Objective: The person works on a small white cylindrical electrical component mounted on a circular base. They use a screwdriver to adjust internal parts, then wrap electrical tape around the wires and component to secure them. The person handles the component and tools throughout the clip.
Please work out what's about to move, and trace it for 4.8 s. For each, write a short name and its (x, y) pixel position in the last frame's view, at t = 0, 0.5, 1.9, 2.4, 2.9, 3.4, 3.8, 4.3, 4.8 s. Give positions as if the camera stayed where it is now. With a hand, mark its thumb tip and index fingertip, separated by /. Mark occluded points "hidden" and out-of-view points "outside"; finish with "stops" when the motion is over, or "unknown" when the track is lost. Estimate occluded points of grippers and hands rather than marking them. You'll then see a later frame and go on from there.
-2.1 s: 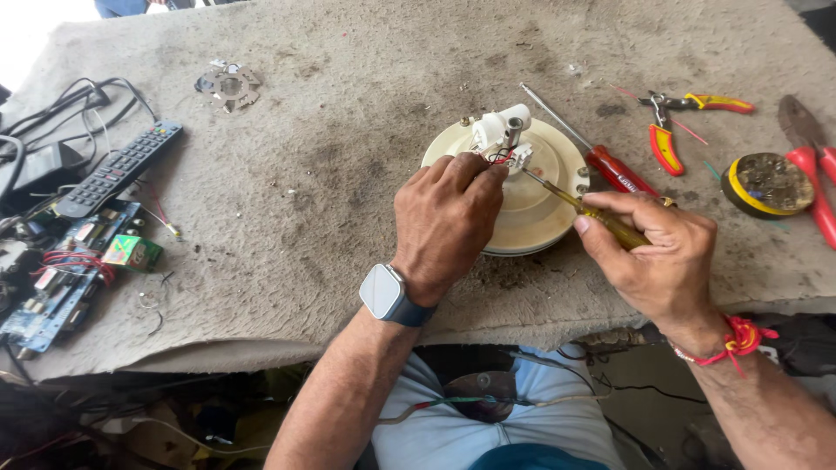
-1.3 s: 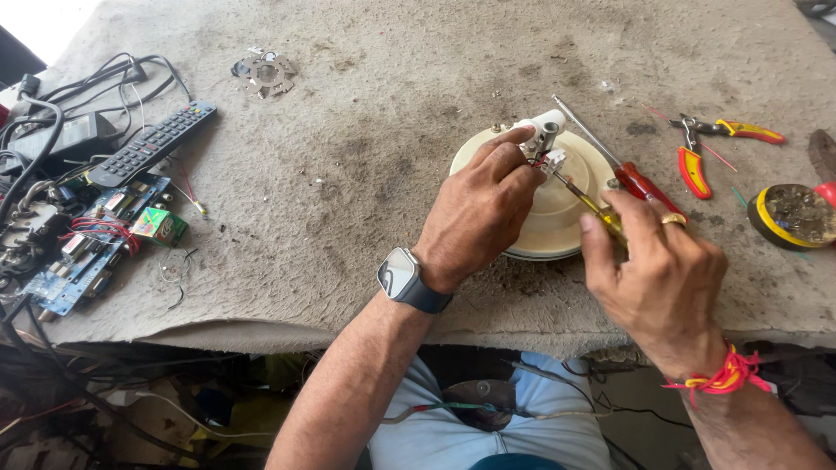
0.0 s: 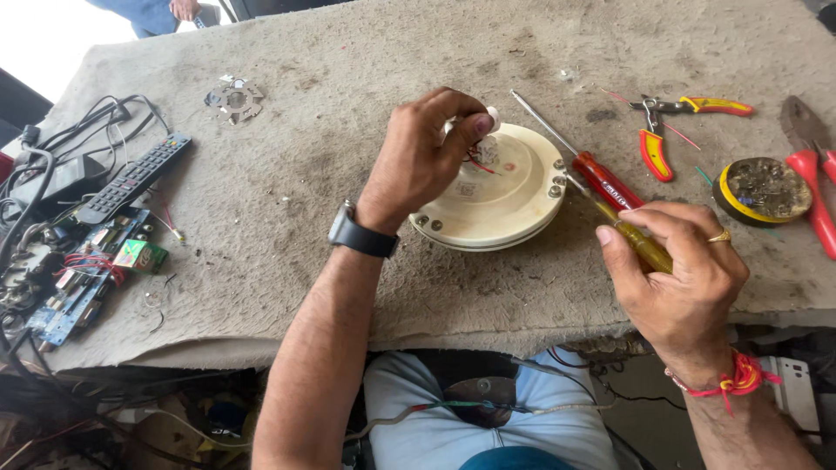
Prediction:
yellow-handled screwdriver: (627, 231) (634, 229) (595, 177) (604, 129) hidden hidden hidden hidden (597, 134)
thin red and black motor wires: (477, 159) (477, 159) (477, 159) (477, 159) (433, 126) (456, 120) (455, 132) (446, 119) (428, 125)
left hand: (484, 122)/(485, 120) (454, 95)/(459, 97) (463, 94)/(464, 90) (404, 81)/(419, 61) (419, 131)/(425, 106) (447, 131)/(455, 111) (440, 130)/(446, 120) (425, 118)/(431, 109) (411, 106)/(413, 107)
right hand: (603, 229)/(629, 212) (616, 227)/(633, 210) (580, 171)/(589, 160) (607, 116)/(618, 105) (466, 136)/(483, 115) (477, 114)/(481, 104) (490, 133)/(508, 111) (480, 130)/(476, 108) (455, 135)/(452, 124)

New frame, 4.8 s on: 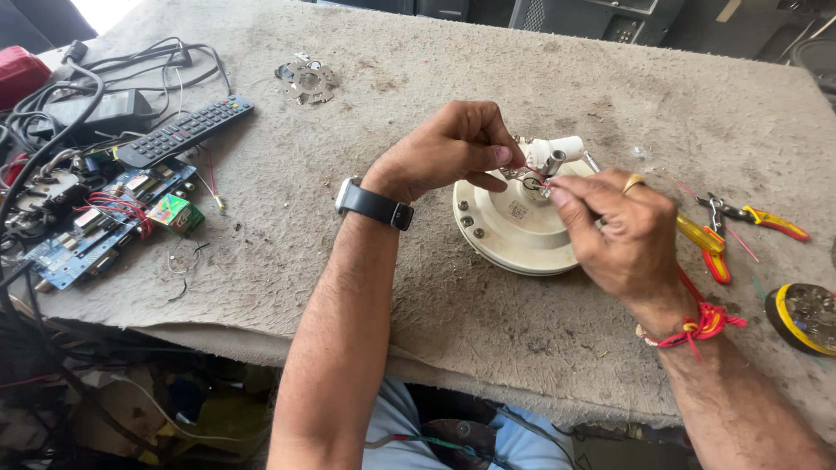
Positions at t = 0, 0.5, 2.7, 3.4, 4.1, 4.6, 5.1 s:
thin red and black motor wires: (529, 176) (533, 170) hidden (511, 186) (518, 185) (524, 184) (544, 174)
left hand: (508, 150)/(508, 151) (508, 141)/(508, 139) (557, 148)/(561, 137) (508, 168)/(513, 159) unknown
right hand: (553, 194)/(552, 182) (551, 218)/(553, 206) unknown

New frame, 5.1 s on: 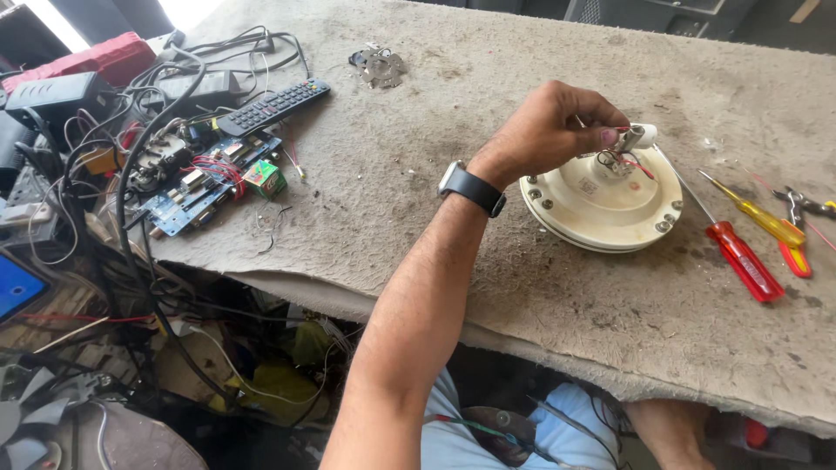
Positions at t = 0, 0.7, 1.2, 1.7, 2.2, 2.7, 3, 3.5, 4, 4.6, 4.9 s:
black electrical tape roll: hidden (757, 408) (761, 171) (726, 92) (730, 124) (748, 115) (747, 116) (740, 128) (747, 122) (739, 124) (740, 127)
left hand: (615, 137)/(626, 121) (612, 142)/(614, 126) (677, 167)/(690, 120) (687, 118)/(691, 93) (693, 138)/(688, 130) (713, 138)/(738, 80) (706, 136)/(729, 76) (702, 138)/(718, 104) (704, 145)/(735, 93) (696, 139)/(717, 76) (700, 138)/(706, 85)
right hand: (625, 381)/(641, 357) (763, 455)/(759, 429) (733, 212)/(756, 198) (678, 135)/(709, 120) (683, 159)/(712, 151) (697, 150)/(726, 141) (701, 150)/(725, 150) (699, 167)/(715, 165) (702, 159)/(720, 158) (688, 153)/(719, 146) (690, 157)/(719, 152)

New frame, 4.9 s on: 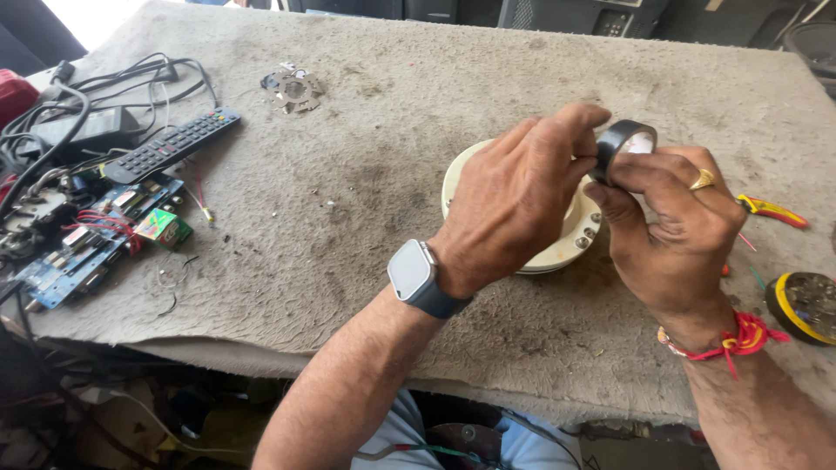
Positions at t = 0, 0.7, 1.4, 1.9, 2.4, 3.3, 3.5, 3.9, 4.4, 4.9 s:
black electrical tape roll: (624, 151) (638, 132) (628, 145) (609, 158) (627, 143) (631, 144) (626, 144) (616, 146) (629, 140) (611, 139)
left hand: (590, 163)/(582, 115) (591, 163)/(595, 120) (588, 169)/(581, 155) (578, 174)/(562, 164) (604, 177)/(604, 143) (604, 178)/(612, 145) (602, 175)/(604, 149) (586, 174)/(588, 158) (595, 162)/(598, 140) (567, 150)/(562, 151)
right hand: (587, 180)/(611, 175) (610, 172)/(634, 165) (590, 177)/(615, 175) (600, 187)/(601, 175) (592, 185)/(614, 170) (598, 183)/(616, 171) (597, 182)/(617, 167) (595, 176)/(623, 170) (611, 176)/(635, 167) (592, 169)/(628, 128)

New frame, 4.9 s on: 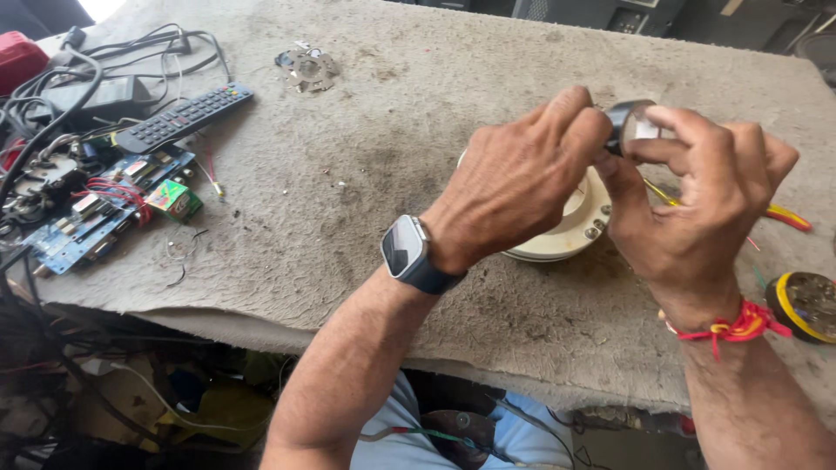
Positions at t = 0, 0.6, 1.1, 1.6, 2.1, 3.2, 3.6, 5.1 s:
black electrical tape roll: (631, 129) (633, 117) (589, 112) (568, 117) (556, 110) (550, 113) (554, 112) (549, 102)
thin red and black motor wires: hidden (536, 160) (542, 162) (538, 156) (537, 154) (537, 156) (539, 157) (556, 166)
left hand: (585, 139)/(580, 140) (521, 126)/(521, 88) (531, 139)/(531, 135) (524, 135)/(531, 129) (527, 134)/(525, 123) (533, 128)/(538, 126) (542, 124)/(534, 114) (550, 138)/(553, 127)
right hand: (609, 158)/(649, 119) (622, 133)/(611, 116) (562, 136)/(577, 107) (556, 132)/(573, 116) (539, 132)/(566, 117) (533, 133)/(546, 112) (547, 133)/(563, 123) (569, 124)/(585, 69)

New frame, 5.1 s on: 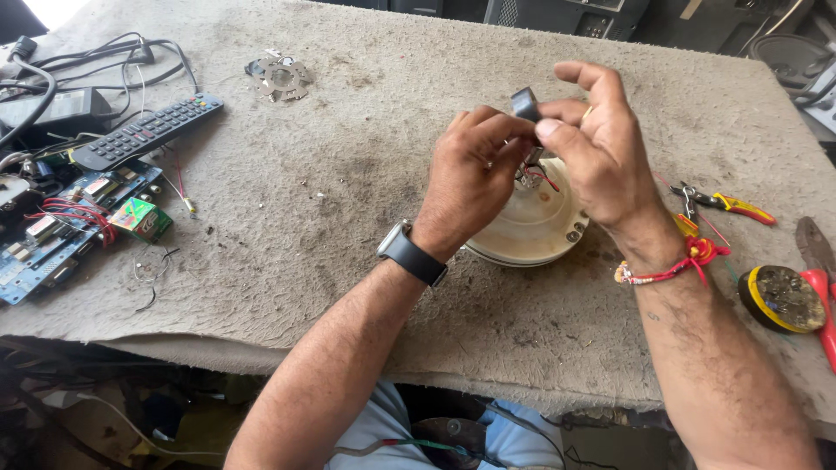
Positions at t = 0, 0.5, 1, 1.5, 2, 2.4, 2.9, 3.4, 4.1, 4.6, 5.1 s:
black electrical tape roll: (526, 108) (508, 133) (536, 136) (536, 129) (537, 126) (549, 130) (559, 132) (568, 131) (569, 133) (573, 119) (578, 105)
thin red and black motor wires: (536, 171) (539, 166) (519, 166) (523, 163) (529, 169) (520, 164) (529, 168) (529, 168) (535, 173) (547, 176) (544, 179)
left hand: (528, 144)/(531, 132) (516, 151)/(513, 120) (506, 137)/(511, 125) (517, 129)/(516, 129) (535, 152)/(522, 137) (525, 143)/(520, 137) (528, 141)/(528, 144) (534, 145)/(524, 137) (531, 135)/(514, 148) (541, 148)/(532, 158) (545, 156)/(526, 155)
right hand: (547, 130)/(559, 76) (486, 170)/(520, 132) (537, 168)/(532, 142) (535, 141)/(539, 130) (539, 138)/(540, 103) (527, 145)/(529, 118) (543, 141)/(550, 131) (546, 139)/(558, 135) (539, 137)/(549, 137) (603, 72)/(616, 82) (560, 102)/(576, 101)

